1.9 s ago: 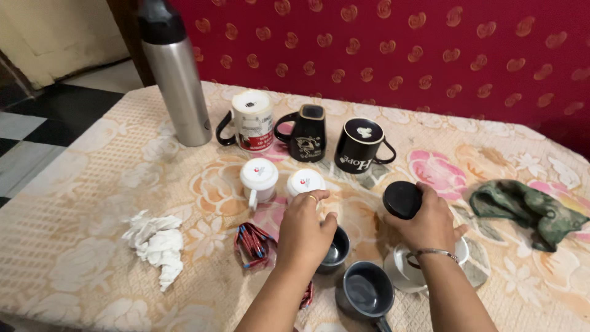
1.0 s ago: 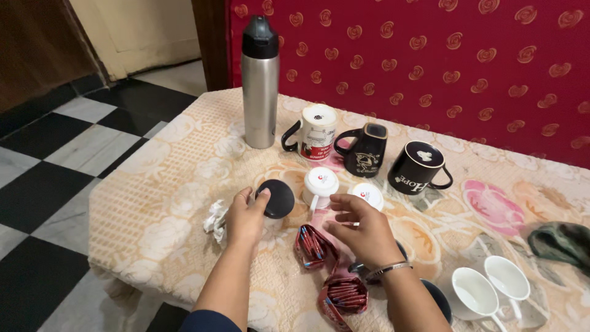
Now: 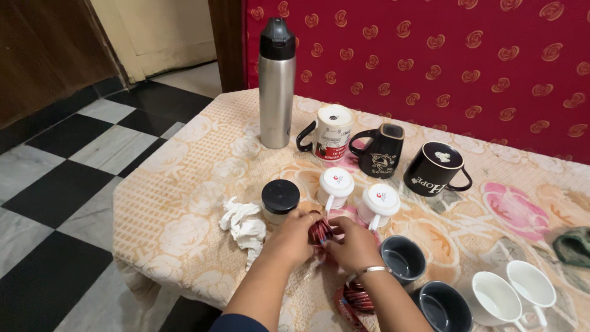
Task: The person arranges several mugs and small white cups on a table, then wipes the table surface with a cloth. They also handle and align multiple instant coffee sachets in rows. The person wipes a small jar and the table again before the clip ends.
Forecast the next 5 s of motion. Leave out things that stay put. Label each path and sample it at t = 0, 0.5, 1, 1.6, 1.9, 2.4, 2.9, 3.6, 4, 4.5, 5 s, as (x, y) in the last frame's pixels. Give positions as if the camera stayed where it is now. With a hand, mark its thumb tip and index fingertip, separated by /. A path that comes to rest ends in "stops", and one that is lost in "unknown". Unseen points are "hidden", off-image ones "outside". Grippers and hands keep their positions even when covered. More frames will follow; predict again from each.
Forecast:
strip of red coffee sachets: (320, 231) (322, 227) (317, 223) (310, 221) stops
strip of red coffee sachets: (355, 300) (355, 300) (358, 297) (333, 261) (338, 249) (341, 243) (356, 246) stops
small plain white cup: (495, 299) (495, 299) (495, 299) (495, 299) (495, 299) (495, 299) (495, 299) (491, 288) (489, 241) (481, 230) (476, 229)
left hand: (314, 253)/(321, 215) (319, 253)/(321, 225) (300, 232)/(302, 228) (299, 218)/(301, 220) (318, 248)/(326, 235) (322, 246)/(325, 234) (359, 258)/(362, 222) (462, 272)/(449, 224) (492, 284)/(458, 214) (481, 253)/(454, 204) (472, 249)/(447, 207)
right hand: (327, 246)/(331, 223) (331, 249)/(332, 220) (354, 294)/(348, 257) (327, 280)/(331, 250) (340, 268)/(332, 221) (347, 267)/(341, 211) (468, 251)/(466, 232) (476, 285)/(480, 278) (498, 247)/(484, 244) (486, 244)/(476, 240) (489, 248)/(493, 236)

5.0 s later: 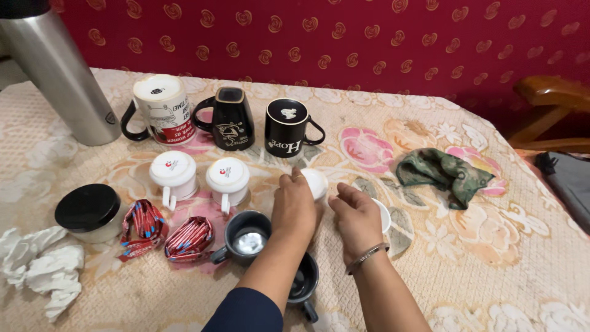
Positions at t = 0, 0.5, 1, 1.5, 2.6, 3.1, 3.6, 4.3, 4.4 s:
small plain white cup: (313, 184) (317, 186) (302, 190) (302, 190) (313, 190) (312, 191) stops
small plain white cup: (381, 217) (361, 212) (353, 193) (355, 191) (350, 191) (351, 193) (351, 198) stops
dark grey cup: (247, 237) (247, 237) (247, 237) (247, 237) (247, 237) (247, 237) (247, 237) (241, 258) (235, 263)
dark grey cup: (303, 279) (303, 279) (303, 279) (303, 279) (303, 279) (303, 279) (303, 279) (285, 291) (283, 291)
left hand: (318, 204)/(292, 168) (327, 192)/(306, 159) (362, 216)/(336, 168) (359, 211)/(336, 173) (312, 203)/(303, 179) (293, 191)/(300, 174) (252, 235)/(251, 227) (217, 288)/(214, 280) (210, 283)/(210, 262)
right hand: (331, 199)/(337, 185) (362, 206)/(368, 194) (375, 201)/(361, 194) (360, 192)/(356, 185) (357, 188)/(368, 191) (362, 195)/(376, 187) (329, 226)/(329, 226) (292, 282)/(301, 271) (289, 286)/(293, 265)

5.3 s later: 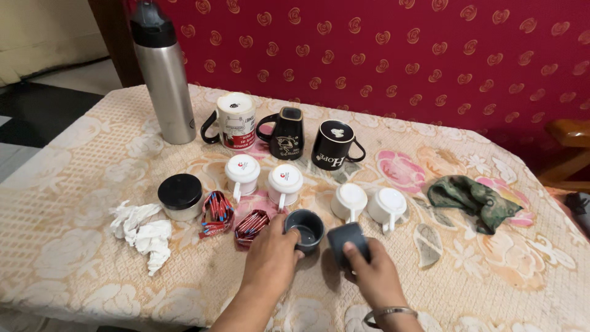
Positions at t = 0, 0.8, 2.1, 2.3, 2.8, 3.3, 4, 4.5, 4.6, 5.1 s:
dark grey cup: (303, 231) (317, 231) (283, 199) (277, 192) (274, 189) (270, 191) (267, 190) (265, 188) (265, 187) (269, 181)
dark grey cup: (348, 245) (363, 236) (383, 215) (386, 195) (382, 185) (379, 186) stops
left hand: (302, 257)/(295, 239) (309, 225)/(309, 229) (273, 198)/(286, 205) (267, 191)/(277, 194) (263, 186)/(274, 190) (260, 188)/(264, 189) (258, 185)/(266, 187) (255, 185)/(263, 188) (254, 184)/(262, 185) (258, 179)/(265, 173)
right hand: (348, 243)/(349, 247) (396, 231)/(358, 241) (405, 214)/(376, 215) (406, 192)/(380, 192) (401, 177)/(381, 178) (401, 179)/(378, 184) (397, 178)/(384, 183) (417, 186)/(435, 185) (389, 181)/(402, 169) (263, 208)/(282, 156)

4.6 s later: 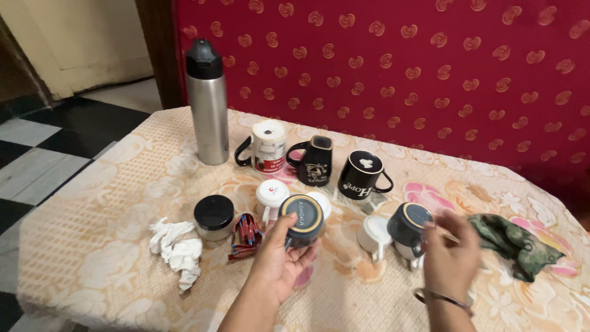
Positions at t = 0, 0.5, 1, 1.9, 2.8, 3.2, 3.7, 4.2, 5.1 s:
dark grey cup: (301, 219) (306, 214) (300, 187) (297, 188) stops
green patterned cloth: (517, 243) (517, 243) (517, 243) (517, 243) (517, 243) (517, 243) (517, 243) (517, 243) (489, 246)
left hand: (293, 217)/(298, 216) (297, 212)/(302, 205) (254, 201)/(282, 206) (253, 203)/(279, 205) (252, 212)/(274, 212) (237, 225)/(262, 224) (242, 230)/(265, 232) (336, 237)/(343, 240) (349, 230)/(347, 229)
right hand: (429, 224)/(443, 212) (299, 241)/(321, 190) (294, 207)/(311, 170) (292, 206)/(305, 169) (344, 251)/(371, 215) (434, 290)/(425, 272) (503, 293)/(478, 282) (533, 284)/(537, 276) (493, 234)/(501, 228)

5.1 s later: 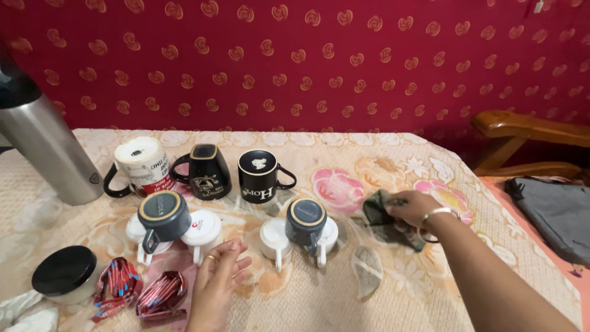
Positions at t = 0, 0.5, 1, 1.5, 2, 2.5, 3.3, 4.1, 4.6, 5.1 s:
green patterned cloth: (391, 217) (386, 215) (406, 194) (536, 226) (511, 251) outside (565, 329) outside outside outside
left hand: (232, 249)/(237, 245) (238, 255)/(240, 249) (246, 259)/(247, 252) (245, 259)/(247, 252) (256, 263)/(258, 256) (289, 253)/(296, 240) (285, 255)/(290, 240) (237, 264)/(249, 248) (129, 269)/(154, 260) (138, 293)/(142, 272)
right hand: (388, 206)/(398, 197) (408, 201)/(406, 197) (433, 223)/(434, 221) (485, 244)/(486, 233) (516, 265)/(504, 255) (473, 298)/(468, 280) (572, 316)/(562, 307) (493, 327)/(487, 316) outside/(309, 327) (295, 319)/(296, 308)

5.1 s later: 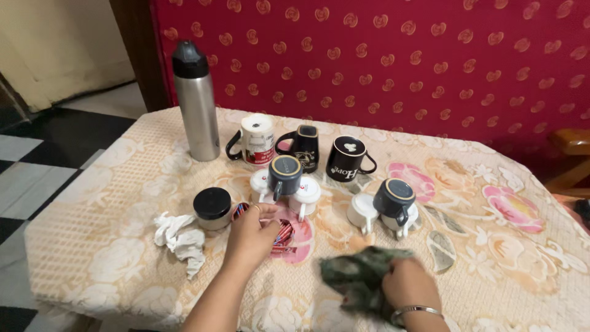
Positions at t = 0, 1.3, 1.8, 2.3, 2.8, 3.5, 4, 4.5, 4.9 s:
strip of red coffee sachets: (282, 236) (306, 257) (321, 251) (330, 234) (350, 237) (349, 220) (341, 217) (327, 221) (318, 234)
green patterned cloth: (361, 279) (451, 281) stops
left hand: (275, 223)/(273, 211) (306, 273)/(305, 248) (320, 272)/(315, 234) (319, 265)/(310, 231) (304, 250)/(293, 225) (272, 223)/(263, 207) (238, 198)/(233, 182) (248, 199)/(224, 184) (280, 201)/(269, 192)
right hand: (384, 268)/(382, 262) (329, 281)/(324, 250) (352, 246)/(357, 243) (394, 232)/(391, 233) (434, 241)/(437, 243) (464, 241)/(467, 245) (464, 241)/(467, 245) (449, 235)/(454, 231) (357, 242)/(333, 248)

